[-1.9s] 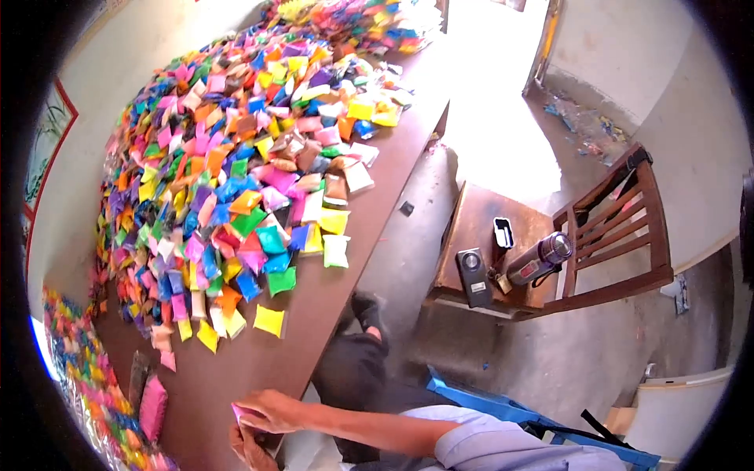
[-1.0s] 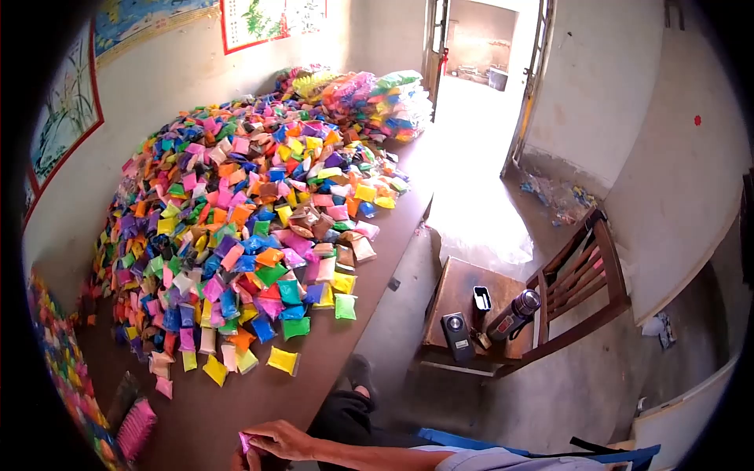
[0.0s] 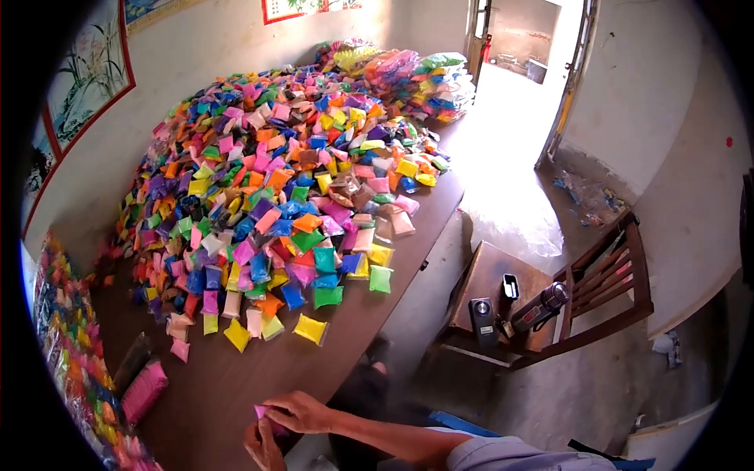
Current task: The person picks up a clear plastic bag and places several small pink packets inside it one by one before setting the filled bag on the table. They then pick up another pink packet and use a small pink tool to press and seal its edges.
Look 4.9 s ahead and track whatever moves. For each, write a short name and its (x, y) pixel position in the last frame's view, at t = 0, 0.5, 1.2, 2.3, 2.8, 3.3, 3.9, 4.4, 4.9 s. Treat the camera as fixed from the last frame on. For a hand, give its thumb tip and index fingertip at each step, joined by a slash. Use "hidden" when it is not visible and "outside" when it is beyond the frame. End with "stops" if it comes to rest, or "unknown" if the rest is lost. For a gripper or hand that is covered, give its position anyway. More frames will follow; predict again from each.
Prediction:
left hand: (267, 420)/(263, 414) (256, 419)/(264, 424) (260, 418)/(268, 420) (265, 420)/(266, 420) (272, 421)/(271, 421) (266, 420)/(271, 426) (262, 421)/(264, 422) outside outside
right hand: (268, 413)/(263, 405) (270, 418)/(265, 408) (269, 409)/(270, 404) (266, 411)/(268, 403) (268, 414)/(265, 403) (267, 415)/(268, 408) (268, 418)/(269, 411) (269, 416)/(265, 404) (285, 433)/(270, 413)

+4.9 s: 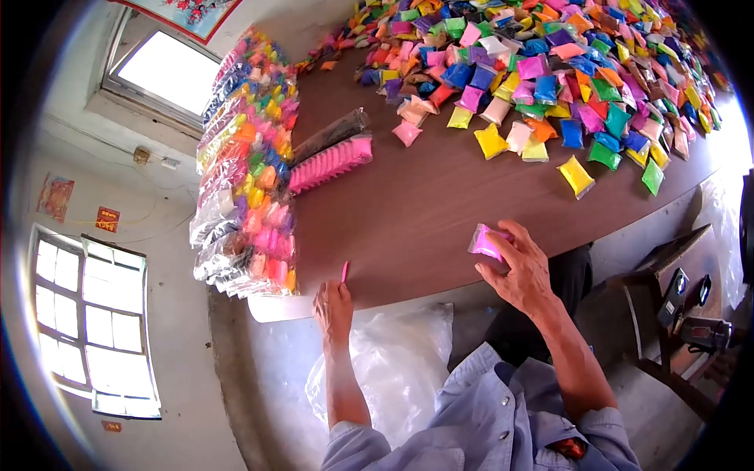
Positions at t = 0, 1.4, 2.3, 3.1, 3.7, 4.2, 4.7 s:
thin pink plastic tool: (344, 278) (391, 268) hidden hidden hidden hidden hidden
left hand: (341, 285)/(339, 285) (383, 283)/(386, 279) (484, 246)/(477, 246) (484, 243)/(479, 248) (470, 255)/(466, 259) (466, 255)/(463, 258) (480, 240)/(476, 239)
right hand: (484, 266)/(489, 236) (492, 260)/(498, 240) (499, 265)/(500, 249) (497, 266)/(501, 249) (497, 266)/(501, 248) (498, 271)/(503, 249) (508, 264)/(504, 250)

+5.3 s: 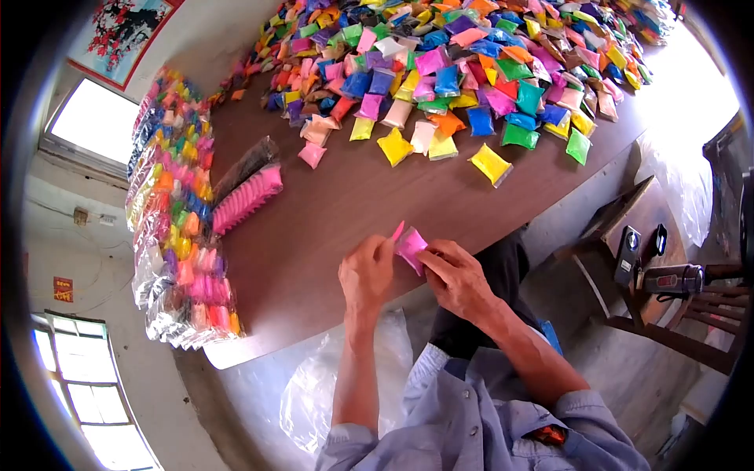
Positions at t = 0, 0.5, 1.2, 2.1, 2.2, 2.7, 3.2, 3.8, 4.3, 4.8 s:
small pink packet: (412, 248) (408, 246) (408, 246) (431, 249) stops
thin pink plastic tool: (396, 235) (385, 246) (378, 255) (418, 240) (409, 238) (410, 243) (412, 248) (395, 254) (401, 248) (407, 230)
left hand: (390, 241)/(384, 245) (381, 255)/(377, 258) (373, 265)/(371, 273) (410, 248)/(404, 254) (402, 247)/(398, 252) (405, 259)/(400, 265) (407, 255)/(402, 260) (391, 266)/(388, 270) (395, 258)/(392, 262) (405, 237)/(399, 243)
right hand: (430, 271)/(421, 257) (424, 267)/(418, 257) (418, 263)/(419, 249) (442, 255)/(451, 243) stops

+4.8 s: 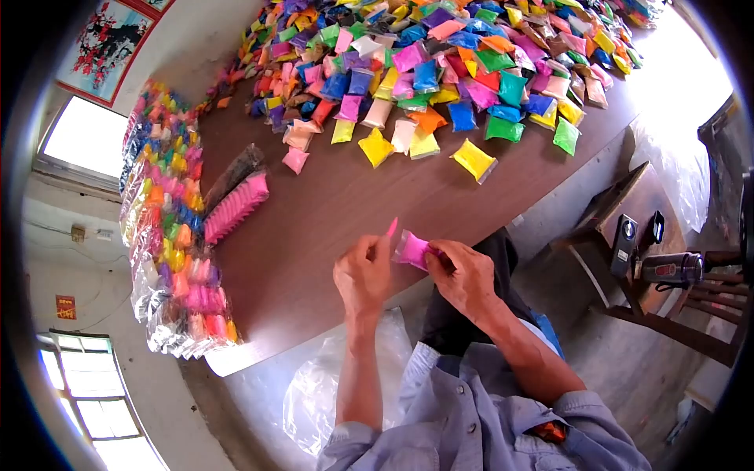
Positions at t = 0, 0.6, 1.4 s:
thin pink plastic tool: (390, 232) (382, 243) (373, 257)
left hand: (388, 240)/(383, 246) (392, 266)/(388, 273) (374, 268)/(370, 273)

